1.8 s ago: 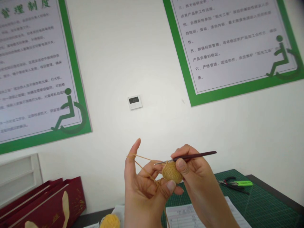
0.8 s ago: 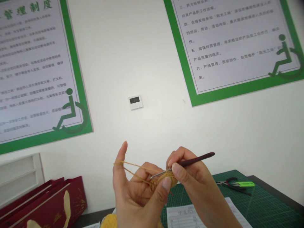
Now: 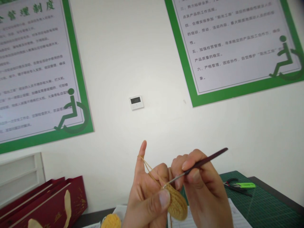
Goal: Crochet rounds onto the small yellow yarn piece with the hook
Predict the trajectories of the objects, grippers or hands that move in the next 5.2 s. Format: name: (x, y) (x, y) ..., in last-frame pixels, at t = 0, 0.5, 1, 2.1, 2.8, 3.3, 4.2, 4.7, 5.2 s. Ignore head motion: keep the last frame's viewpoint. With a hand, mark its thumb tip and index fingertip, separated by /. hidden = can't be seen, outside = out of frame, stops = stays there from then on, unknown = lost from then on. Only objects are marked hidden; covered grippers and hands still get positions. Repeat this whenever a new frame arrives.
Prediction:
crochet hook with dark red handle: (196, 166) (186, 164) (184, 159) (189, 156) (196, 154) (209, 156) (210, 162) (200, 166) (197, 173)
small yellow crocheted piece: (176, 203) (173, 198) (177, 182) (174, 181) (172, 176) (167, 176) (169, 176) (172, 177) (172, 177)
left hand: (171, 190)/(146, 144) (170, 184)/(135, 142) (132, 164)/(140, 205) (170, 173)/(147, 145) (174, 171)/(146, 146) (171, 172)/(148, 148) (176, 174)/(152, 148) (176, 174)/(156, 152) (174, 174)/(154, 153)
right hand: (192, 170)/(184, 174) (186, 158)/(178, 173) (186, 153)/(179, 161) (184, 155)/(178, 160) (192, 154)/(185, 159) (196, 160)/(190, 162) (188, 168)/(185, 170) (181, 169)/(183, 170) (178, 174)/(181, 174)

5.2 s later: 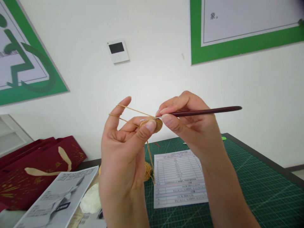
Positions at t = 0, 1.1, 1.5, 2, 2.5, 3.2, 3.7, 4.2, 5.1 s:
crochet hook with dark red handle: (192, 113) (189, 80) (169, 87) hidden (177, 80) (215, 58) hidden hidden (190, 77)
small yellow crocheted piece: (153, 125) (140, 119) (138, 116) (153, 130) (136, 123) (133, 114) (128, 111) (128, 112) (134, 115)
left hand: (155, 121)/(129, 97) (143, 104)/(91, 68) (142, 102)/(99, 74) unknown
right hand: (161, 117)/(165, 119) (180, 71)/(172, 101) (159, 77)/(161, 106) unknown

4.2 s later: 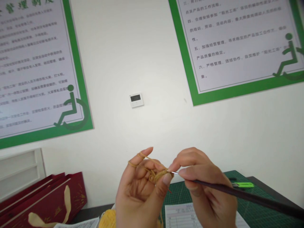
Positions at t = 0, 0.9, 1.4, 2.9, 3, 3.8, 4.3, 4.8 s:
crochet hook with dark red handle: (226, 190) (192, 153) (203, 193) (207, 157) (213, 159) (208, 206) (223, 193) (188, 194)
left hand: (172, 171)/(149, 150) (168, 170)/(148, 147) (171, 172)/(152, 149) (172, 171)/(157, 157) (172, 170)/(157, 157) (173, 172)/(158, 158) (173, 173)/(155, 153) (169, 170)/(153, 149)
right hand: (187, 177)/(177, 178) (187, 150)/(182, 164) (174, 174)/(172, 175) (196, 160)/(189, 163) (195, 162)/(189, 165) (182, 183)/(176, 186) (189, 181)/(180, 180) (173, 174)/(170, 178)

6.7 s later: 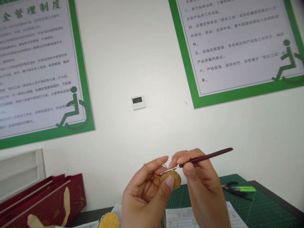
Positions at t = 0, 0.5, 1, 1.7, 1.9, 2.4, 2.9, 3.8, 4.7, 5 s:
crochet hook with dark red handle: (196, 160) (205, 158) (233, 193) (207, 174) (200, 182) (227, 180) (181, 161) (193, 159) (199, 154) (217, 161)
small yellow crocheted piece: (172, 180) (171, 180) (168, 177) (171, 178) (171, 178) (167, 174) (172, 177) (178, 189) (172, 181) (171, 179)
left hand: (179, 175)/(166, 159) (177, 174)/(164, 161) (177, 172)/(163, 160) (179, 178)/(162, 160) (178, 178)/(161, 157) (175, 170)/(159, 153) (176, 173)/(163, 158) (180, 179)/(174, 167) (173, 171)/(157, 150) (174, 170)/(158, 150)
right hand: (187, 161)/(181, 165) (199, 161)/(191, 165) (194, 181)/(182, 181) (184, 175)/(180, 175) (181, 181)/(181, 183) (193, 170)/(187, 172) (179, 153)/(179, 168) (196, 152)/(190, 167) (195, 153)/(188, 160) (197, 163)/(190, 167)

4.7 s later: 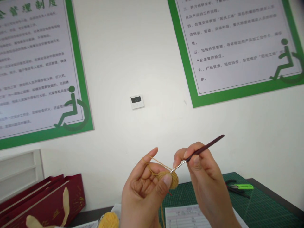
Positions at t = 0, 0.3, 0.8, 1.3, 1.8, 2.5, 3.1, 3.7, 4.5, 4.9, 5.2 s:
crochet hook with dark red handle: (197, 153) (215, 160) (203, 180) (222, 177) (190, 162) (188, 159) (194, 156) (213, 159) (222, 201) (209, 205) (211, 203)
small yellow crocheted piece: (170, 180) (169, 178) (170, 182) (164, 175) (167, 180) (172, 187) (169, 178) (170, 178) (171, 181) (170, 179) (170, 178)
left hand: (171, 171)/(156, 149) (172, 170)/(156, 150) (171, 176)/(155, 150) (170, 169)/(146, 147) (172, 173)/(151, 148) (173, 180)/(159, 151) (173, 172)/(156, 151) (175, 171)/(159, 154) (174, 176)/(155, 152) stops
right hand: (193, 152)/(186, 159) (195, 162)/(188, 166) (180, 178)/(176, 180) (187, 169)/(182, 171) (177, 164)/(178, 170) (190, 151)/(184, 166) (189, 156)/(182, 159) (199, 161)/(193, 165) (191, 184)/(181, 185) (189, 188)/(181, 187) (191, 187)/(183, 185)

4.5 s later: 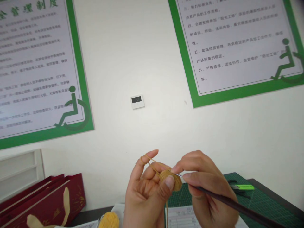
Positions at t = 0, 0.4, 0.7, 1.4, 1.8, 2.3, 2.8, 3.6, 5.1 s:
crochet hook with dark red handle: (223, 199) (211, 204) (213, 202) (232, 183) (233, 178) (230, 174) (224, 196) (198, 177) (199, 159)
small yellow crocheted piece: (172, 181) (171, 178) (171, 177) (171, 177) (170, 177) (170, 177) (169, 176) (168, 175) (174, 187)
left hand: (175, 175)/(156, 152) (176, 175)/(158, 152) (176, 174)/(157, 153) (176, 172)/(157, 154) (175, 172)/(156, 155) (175, 172)/(157, 154) (174, 171)/(156, 155) (173, 173)/(152, 149) (174, 183)/(163, 152)
right hand: (192, 183)/(182, 184) (190, 187)/(182, 186) (192, 186)/(184, 184) (197, 174)/(189, 171) (198, 171)/(192, 170) (199, 171)/(193, 170) (192, 179)/(184, 179) (177, 173)/(177, 175) (201, 154)/(191, 163)

